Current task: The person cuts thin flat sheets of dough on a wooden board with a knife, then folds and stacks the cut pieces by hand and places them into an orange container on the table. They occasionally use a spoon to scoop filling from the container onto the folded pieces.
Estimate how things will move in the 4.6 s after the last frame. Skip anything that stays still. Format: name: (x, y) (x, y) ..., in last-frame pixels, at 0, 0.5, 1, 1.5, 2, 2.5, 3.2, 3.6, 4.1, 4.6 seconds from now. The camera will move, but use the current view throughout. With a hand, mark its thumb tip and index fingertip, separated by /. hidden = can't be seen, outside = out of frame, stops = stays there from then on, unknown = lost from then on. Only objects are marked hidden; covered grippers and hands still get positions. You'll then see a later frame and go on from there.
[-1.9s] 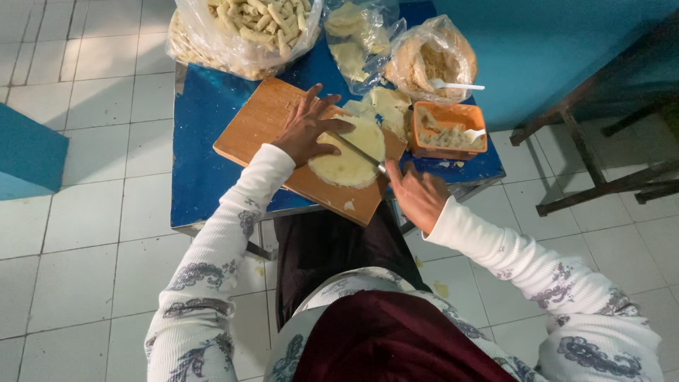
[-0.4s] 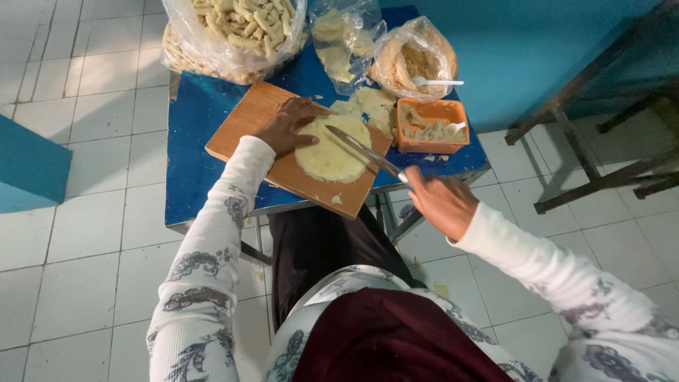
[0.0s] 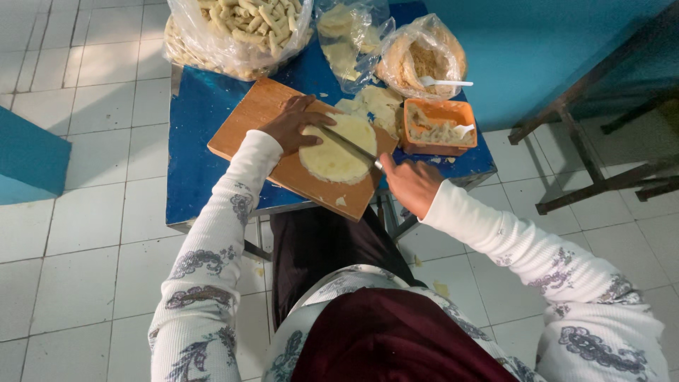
kitchen knife with dark handle: (367, 157) (420, 192) (302, 111) (306, 108) (335, 88) (526, 35) (384, 76) (348, 76) (356, 96) (365, 172)
stack of pale yellow dough sheets: (338, 149) (338, 149) (338, 149) (338, 149) (361, 131) (486, 99) (402, 131) (325, 141) (336, 146) (347, 145)
stack of pale yellow dough sheets: hidden hidden hidden hidden (329, 160) (359, 129) (343, 150) (332, 156) stops
left hand: (318, 145)/(332, 123) (319, 143)/(327, 120) (317, 135)/(309, 122) (315, 130)/(312, 114) (308, 133)/(306, 120) (330, 116)/(329, 96) (322, 145)/(307, 131) (281, 119)/(309, 131) (314, 144)/(304, 138) (303, 131)/(304, 107)
right hand: (394, 176)/(390, 162) (463, 221)/(451, 192) (330, 124)/(322, 106) (337, 118)/(333, 104) (363, 110)/(364, 98) (517, 81)/(532, 61) (415, 120)/(418, 104) (340, 118)/(344, 113) (349, 125)/(360, 112) (366, 190)/(378, 184)

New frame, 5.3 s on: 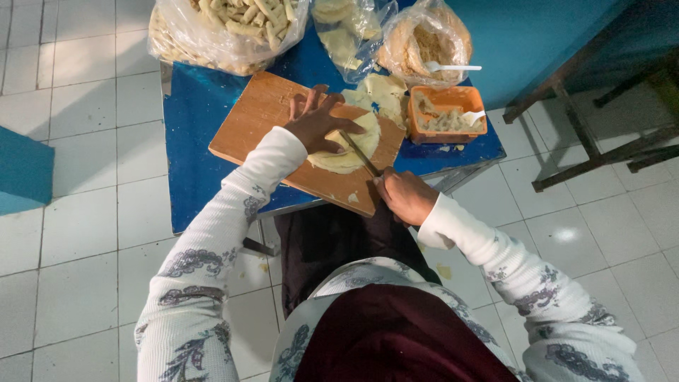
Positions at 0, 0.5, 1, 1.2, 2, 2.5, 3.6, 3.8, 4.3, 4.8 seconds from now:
kitchen knife with dark handle: (368, 164) (381, 181) (390, 167) (292, 176) (226, 130) stops
stack of pale yellow dough sheets: (351, 145) (351, 145) (351, 145) (351, 145) (351, 145) (351, 145) (351, 145) (351, 145) (388, 132) (390, 127)
stack of pale yellow dough sheets: (349, 151) (349, 151) (349, 151) (349, 151) (349, 151) (349, 151) (349, 151) (349, 151) (368, 144) (253, 202)
left hand: (337, 155)/(359, 133) (337, 157)/(357, 134) (349, 200)/(336, 193) (337, 237)/(338, 226) (195, 118)/(196, 118) (195, 130)/(190, 127) (363, 142)/(351, 127) (376, 137)/(357, 118) (371, 138)/(360, 123) (264, 169)/(234, 175)
right hand: (376, 183)/(391, 188) (395, 201)/(409, 213) (419, 241)/(432, 196) (340, 249)/(337, 205) (440, 219)/(436, 217) (413, 213)/(410, 218) (456, 129)/(444, 122) (406, 111)/(388, 102) (408, 120)/(399, 107) (407, 118)/(400, 104)

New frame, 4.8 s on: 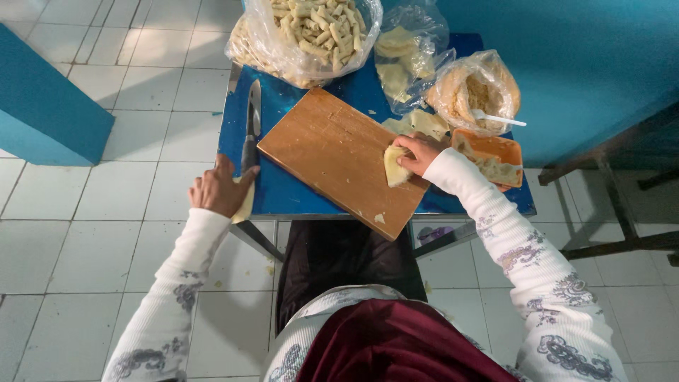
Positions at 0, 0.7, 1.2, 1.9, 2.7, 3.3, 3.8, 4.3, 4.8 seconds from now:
kitchen knife with dark handle: (251, 133) (219, 146) (221, 145) (202, 132) (199, 115) (185, 112) stops
wooden cutting board: (345, 161) (327, 181) (331, 185) (275, 169) (261, 160) stops
stack of pale yellow dough sheets: (396, 166) (371, 198) (404, 226) (328, 218) (311, 222) (353, 139) (364, 139) (357, 137) (349, 151)
stack of pale yellow dough sheets: (244, 202) (199, 200) (162, 200) hidden hidden (275, 178) (250, 158) stops
left hand: (254, 174)/(228, 173) (185, 194)/(177, 187) (180, 186)/(172, 178) (162, 145)/(166, 133) (174, 123)/(168, 102) (290, 142)/(277, 148) (290, 146)/(266, 126) (355, 172)/(347, 157) (352, 160)/(350, 147)
right hand: (399, 161)/(397, 146) (377, 198)/(378, 181) (416, 232)/(409, 216) (334, 223)/(331, 211) (312, 219)/(316, 200) (354, 135)/(361, 127) (398, 130)/(394, 120) (364, 139)/(362, 133) (360, 160)/(359, 145)

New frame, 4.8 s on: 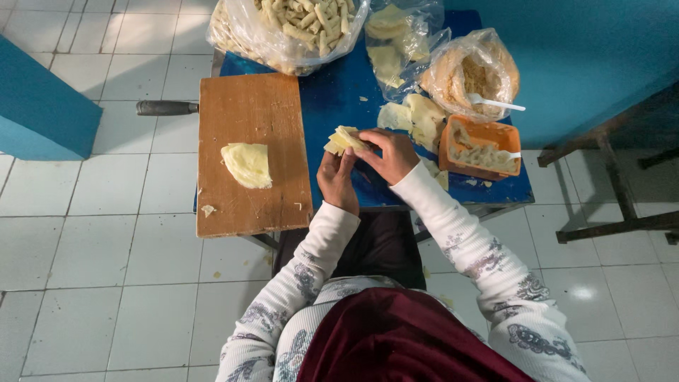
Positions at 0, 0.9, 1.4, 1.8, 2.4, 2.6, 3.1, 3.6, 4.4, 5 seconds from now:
stack of pale yellow dough sheets: (345, 141) (335, 154) (342, 160) (340, 160) (330, 158) (334, 159) (337, 163) (338, 162) (333, 162) (333, 165)
thin wedge-shaped dough sheet: hidden hidden (375, 95) (352, 116) stops
left hand: (349, 151)/(346, 137) (334, 156)/(335, 147) (335, 158)/(337, 150) (327, 162)/(335, 152) (324, 162)/(330, 151) (337, 161)/(333, 151) (335, 162)/(333, 156) (335, 161)/(333, 154) (339, 159)/(335, 154) (328, 161)/(325, 161)
right hand: (357, 151)/(356, 136) (351, 155)/(348, 155) (379, 98)/(379, 100) (400, 127)/(390, 112) (340, 160)/(343, 153) (349, 156)/(349, 156) (373, 107)/(372, 105) (358, 136)/(355, 131) (348, 161)/(348, 158) (385, 123)/(384, 123)

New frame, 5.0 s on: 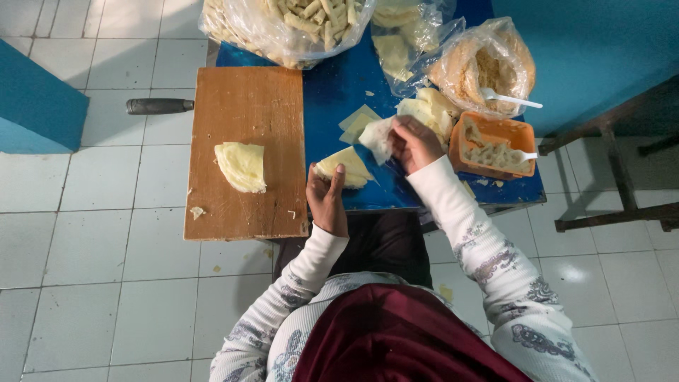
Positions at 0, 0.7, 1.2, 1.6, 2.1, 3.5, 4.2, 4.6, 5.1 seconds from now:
stack of pale yellow dough sheets: (345, 168) (349, 172) (355, 177) (354, 174) (355, 170) (350, 170) (352, 170) (352, 169) (347, 161)
thin wedge-shaped dough sheet: hidden hidden hidden hidden hidden hidden (389, 140) (415, 133) (431, 153)
left hand: (341, 165)/(337, 164) (344, 172)/(339, 171) (354, 173)/(347, 170) (348, 174)/(345, 172) (346, 173)/(349, 166) (336, 172)/(339, 164) (337, 171)/(342, 163) (339, 172)/(344, 163) (353, 174)/(350, 160)
right hand: (398, 122)/(396, 122) (373, 139)/(369, 131) (378, 162)/(377, 159) (374, 130)/(375, 127) (384, 142)/(380, 136) (373, 152)/(373, 149) (399, 135)/(395, 139) (422, 128)/(424, 126) (361, 173)/(363, 160)

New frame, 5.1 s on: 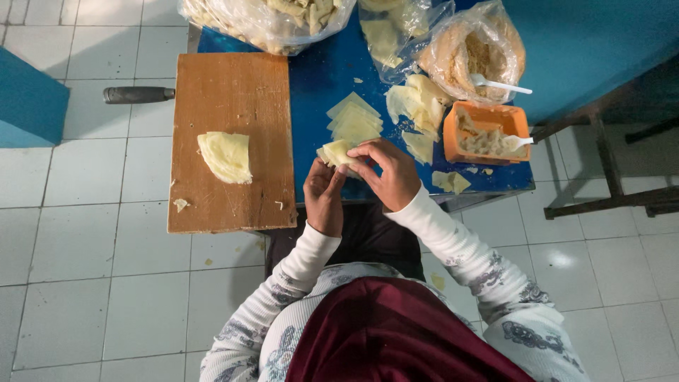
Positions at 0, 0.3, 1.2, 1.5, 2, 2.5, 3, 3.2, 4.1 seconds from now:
stack of pale yellow dough sheets: (337, 155) (339, 159) (338, 168) (338, 167) (344, 168) (341, 170) (336, 173) (333, 174) (339, 170)
left hand: (344, 168)/(341, 154) (349, 168)/(343, 156) (336, 170)/(332, 162) (337, 168)/(334, 161) (342, 167)/(341, 157) (343, 167)/(339, 160) (337, 173)/(331, 164) stops
right hand: (352, 167)/(353, 154) (354, 169)/(356, 165) (363, 147)/(362, 144) (362, 151)/(359, 143) (363, 156)/(358, 158) (369, 154)/(363, 153) (365, 142)/(362, 140) (363, 151)/(362, 149) (385, 133)/(384, 127)

